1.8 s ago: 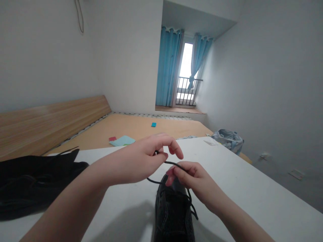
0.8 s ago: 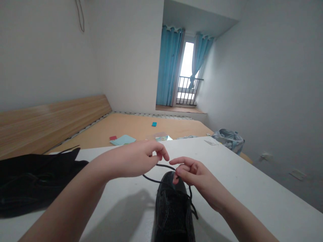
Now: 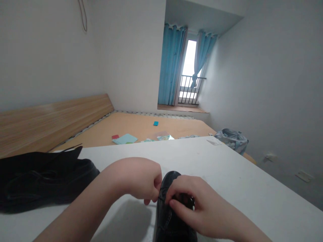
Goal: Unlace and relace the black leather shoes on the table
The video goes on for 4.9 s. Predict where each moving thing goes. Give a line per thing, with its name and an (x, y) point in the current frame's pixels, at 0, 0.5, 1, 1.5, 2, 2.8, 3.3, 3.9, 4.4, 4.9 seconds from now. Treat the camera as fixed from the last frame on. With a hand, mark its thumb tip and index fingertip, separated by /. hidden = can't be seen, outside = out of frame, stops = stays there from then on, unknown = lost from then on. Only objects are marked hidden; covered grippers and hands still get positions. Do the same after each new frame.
black leather shoe: (172, 218) (171, 218) (171, 219) (180, 211) (180, 211) (180, 211) (180, 211) (180, 217) (180, 232) (181, 218)
black shoelace: (161, 198) (163, 198) (167, 198) (197, 196) (199, 184) (205, 185) (206, 190) (193, 191) (202, 219) (192, 169)
left hand: (150, 194)/(152, 206) (153, 198)/(153, 209) (158, 199)/(158, 207) (187, 159)/(187, 171) (194, 159)/(197, 166) (198, 156)/(195, 165) (190, 159)/(196, 157) (185, 191)/(185, 192) (181, 230)/(184, 210) (192, 194)/(180, 185)
right hand: (175, 204)/(167, 208) (179, 206)/(169, 203) (175, 205)/(170, 208) (193, 152)/(188, 162) (195, 154)/(192, 155) (199, 151)/(191, 155) (204, 176)/(208, 188) (196, 192)/(203, 214) (210, 215)/outside (192, 140)/(194, 149)

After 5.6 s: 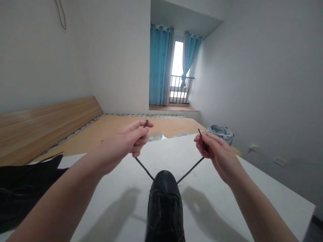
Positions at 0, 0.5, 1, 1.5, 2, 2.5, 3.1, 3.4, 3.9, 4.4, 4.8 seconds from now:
black leather shoe: (165, 212) (166, 224) (166, 227) (163, 217) (163, 217) (163, 217) (155, 218) (154, 216) (163, 211) stops
black shoelace: (184, 177) (181, 200) (181, 199) (180, 205) (174, 196) (170, 196) (156, 196) (150, 199) (163, 188) (175, 188) (177, 180)
left hand: (151, 129)/(153, 131) (167, 217)/(169, 219) (169, 212)/(171, 214) (170, 198)/(168, 203) (170, 151)/(164, 168) (162, 166)/(157, 177) (139, 203)/(139, 211) (143, 201)/(143, 209) (162, 178)/(156, 192) (179, 162)/(183, 166) (181, 160)/(185, 167)
right hand: (200, 135)/(196, 143) (191, 217)/(198, 231) (187, 218)/(193, 234) (181, 204)/(178, 206) (167, 161)/(166, 168) (159, 173)/(162, 179) (163, 200)/(159, 203) (165, 211)/(157, 211) (164, 183)/(167, 190) (185, 156)/(180, 162) (184, 157)/(178, 156)

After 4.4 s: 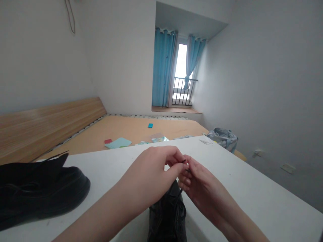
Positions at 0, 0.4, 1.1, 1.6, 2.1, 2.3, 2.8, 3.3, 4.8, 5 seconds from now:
black leather shoe: (167, 214) (167, 214) (167, 214) (173, 215) (172, 215) (172, 214) (171, 224) stops
black shoelace: (179, 192) (180, 183) (187, 173) (181, 167) (192, 150) (181, 152) (183, 167) (182, 167) (184, 184) (189, 175)
left hand: (183, 164)/(187, 169) (185, 163)/(189, 170) (190, 152)/(192, 156) outside/(177, 211) unknown
right hand: (189, 158)/(184, 164) (188, 159)/(182, 158) (188, 171)/(185, 198) (183, 164)/(186, 192) (194, 154)/(191, 178) (179, 137)/(180, 152) (186, 134)/(186, 144) (193, 132)/(186, 142) (174, 188)/(179, 201) (184, 187)/(184, 203)

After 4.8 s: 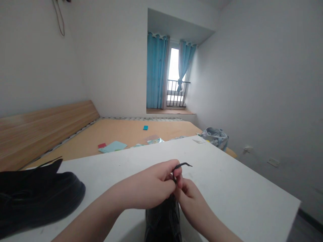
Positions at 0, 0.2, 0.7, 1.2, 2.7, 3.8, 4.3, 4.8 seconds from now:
black leather shoe: (163, 215) (163, 215) (163, 215) (166, 211) (186, 209) stops
black shoelace: (175, 178) (179, 170) (166, 205) (166, 201) (185, 191) (191, 192) (186, 192) (181, 191)
left hand: (171, 188)/(176, 183) (175, 185)/(176, 192) (150, 180)/(140, 195) (155, 212)/(155, 211) (170, 175)/(166, 185) (184, 195)/(184, 200) (186, 199)/(182, 196) (170, 181)/(164, 194)
right hand: (166, 183)/(170, 194) (174, 180)/(175, 194) (194, 187)/(192, 203) (178, 209)/(175, 211) (212, 209)/(206, 215) (184, 195)/(188, 207) (188, 190)/(184, 196) (202, 193)/(197, 188)

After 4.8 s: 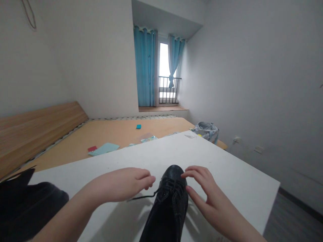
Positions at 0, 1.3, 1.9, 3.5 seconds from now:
black shoelace: (168, 189) (173, 188) (178, 190) (172, 190)
left hand: (155, 181)/(150, 195) (158, 192)/(154, 195) (175, 197)/(174, 200) (160, 186)/(153, 188)
right hand: (189, 188)/(184, 184) (194, 186)/(185, 173) (170, 190)/(173, 206) (193, 199)/(186, 203)

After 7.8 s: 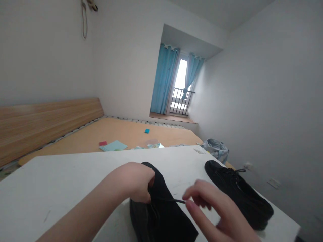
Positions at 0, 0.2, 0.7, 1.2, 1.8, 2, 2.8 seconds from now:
black leather shoe: (146, 218) (145, 217) (149, 208) (146, 207) (157, 204) (157, 204) (174, 206)
black shoelace: (171, 200) (154, 190) (176, 165) (205, 170) (200, 193) stops
black insole: (169, 208) (169, 208) (169, 208) (165, 205) (170, 192) (175, 184) (184, 175)
left hand: (146, 200)/(151, 190) (142, 200)/(149, 198) (169, 152)/(170, 154) (160, 182)/(151, 172) (169, 156)/(167, 156) (169, 149)/(168, 148) (168, 224)/(164, 186)
right hand: (186, 202)/(183, 208) (150, 226)/(153, 197) (178, 159)/(172, 162) (200, 152)/(199, 156) (176, 170)/(174, 180) (173, 162)/(172, 163) (178, 157)/(177, 161)

